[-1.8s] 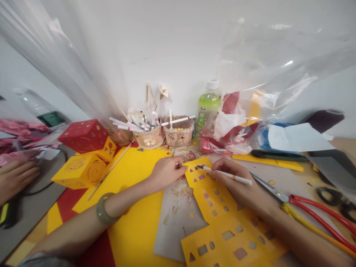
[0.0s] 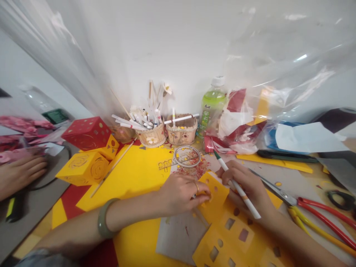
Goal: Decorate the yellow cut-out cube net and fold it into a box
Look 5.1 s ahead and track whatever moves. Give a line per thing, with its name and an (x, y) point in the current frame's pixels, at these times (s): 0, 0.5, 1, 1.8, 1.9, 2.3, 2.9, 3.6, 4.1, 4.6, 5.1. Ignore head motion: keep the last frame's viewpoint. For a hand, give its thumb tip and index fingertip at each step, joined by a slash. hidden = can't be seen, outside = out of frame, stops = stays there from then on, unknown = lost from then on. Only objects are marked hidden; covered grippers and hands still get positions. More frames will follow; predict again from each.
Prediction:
yellow cut-out cube net: (235, 228) (235, 229) (239, 228) (229, 225) (225, 223) stops
white marker with green tip: (237, 185) (245, 181) (255, 175) (256, 174) (263, 175) (231, 176) (227, 180) (228, 181) (226, 183) (225, 183) (228, 181)
left hand: (210, 196)/(209, 196) (189, 159)/(190, 160) (194, 162)/(198, 167) (190, 163)/(191, 167) (187, 162)/(188, 165) (189, 166)/(187, 169) (189, 167)/(187, 167) (189, 168)/(186, 170) stops
right hand: (228, 188)/(227, 189) (230, 182)/(235, 184) (238, 172)/(242, 175) (236, 159)/(230, 164) (240, 156)/(230, 160) (219, 169)/(221, 176) (215, 174)/(217, 181) (214, 175)/(217, 182) (213, 176)/(214, 182) (213, 177)/(215, 184) (215, 175)/(218, 182)

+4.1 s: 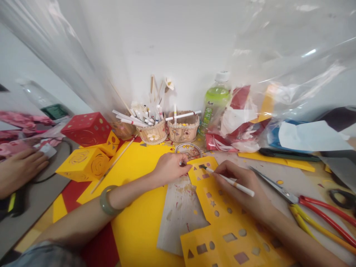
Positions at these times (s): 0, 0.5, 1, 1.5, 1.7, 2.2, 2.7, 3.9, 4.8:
white marker with green tip: (228, 180) (227, 181) (230, 179) (231, 180) (230, 178) (229, 180) (228, 180) (226, 183) (238, 178)
right hand: (215, 174)/(216, 180) (215, 174)/(217, 181) (217, 172)/(220, 180) (219, 172)/(222, 180) (219, 172)/(221, 179) (218, 174)/(220, 181) (215, 174)/(217, 181) (216, 175)/(220, 183) (221, 169)/(225, 177)

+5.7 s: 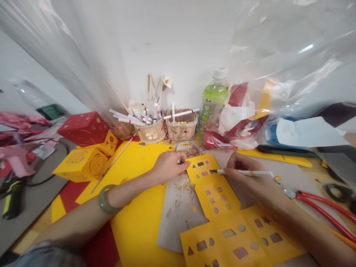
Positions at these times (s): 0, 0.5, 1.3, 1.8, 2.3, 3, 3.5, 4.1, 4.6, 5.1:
yellow cut-out cube net: (226, 220) (226, 221) (226, 221) (226, 221) (226, 221) (226, 220) (219, 208) stops
white marker with green tip: (242, 173) (242, 172) (241, 174) (241, 174) (242, 173) (247, 173) (257, 169) (244, 174) (241, 176) (241, 175)
left hand: (188, 163)/(186, 166) (188, 163)/(186, 166) (189, 163)/(186, 166) (189, 163)/(186, 166) (189, 163)/(186, 166) (188, 163)/(186, 166) (182, 149)/(182, 151) (190, 162)/(185, 165) (189, 162)/(181, 167) (189, 162)/(179, 167)
right hand: (227, 168)/(236, 174) (228, 168)/(237, 174) (227, 167)/(235, 174) (227, 168)/(234, 175) (228, 168)/(237, 174) (228, 165)/(238, 172) (229, 159)/(236, 173) (222, 168)/(235, 175) stops

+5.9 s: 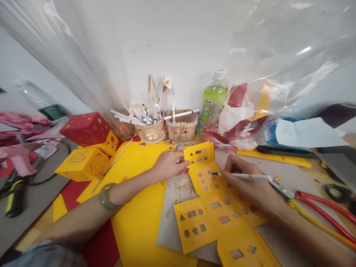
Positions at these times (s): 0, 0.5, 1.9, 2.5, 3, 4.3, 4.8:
yellow cut-out cube net: (219, 209) (219, 209) (219, 209) (219, 209) (211, 198) (208, 197) (208, 196)
white marker with green tip: (242, 176) (243, 176) (240, 177) (243, 175) (250, 172) (227, 185) (226, 186)
left hand: (189, 162)/(180, 168) (189, 162)/(181, 167) (189, 162)/(181, 167) (189, 162)/(181, 167) (185, 150)/(185, 153) (191, 166)/(189, 152) (191, 165)/(188, 152)
right hand: (222, 170)/(233, 176) (222, 171)/(233, 177) (220, 171)/(231, 178) (222, 170)/(233, 176) (224, 162)/(234, 173) (209, 180)/(215, 184) (207, 180)/(216, 186)

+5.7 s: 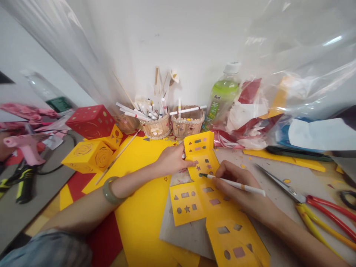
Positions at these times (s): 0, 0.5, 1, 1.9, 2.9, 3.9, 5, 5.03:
white marker with green tip: (233, 183) (234, 184) (237, 184) (215, 208) (216, 210) (217, 206) (222, 206) (221, 206)
right hand: (215, 178)/(221, 184) (215, 179)/(222, 184) (215, 178)/(224, 184) (197, 201)/(201, 208) (198, 203)/(203, 212) (199, 201)/(206, 209) (199, 199)/(208, 205) (199, 199)/(208, 205)

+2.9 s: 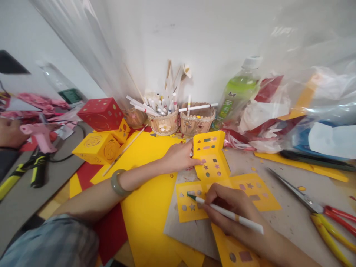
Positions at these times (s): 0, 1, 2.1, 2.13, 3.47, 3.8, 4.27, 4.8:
white marker with green tip: (225, 212) (226, 208) (231, 209) (230, 208) (234, 210) (231, 207) (224, 210) (223, 211)
right hand: (205, 203)/(210, 213) (207, 202)/(213, 210) (207, 199)/(216, 207) (207, 199)/(216, 206) (210, 201)/(220, 208) (209, 197)/(217, 206) (204, 200)/(211, 209) (204, 202)/(208, 210)

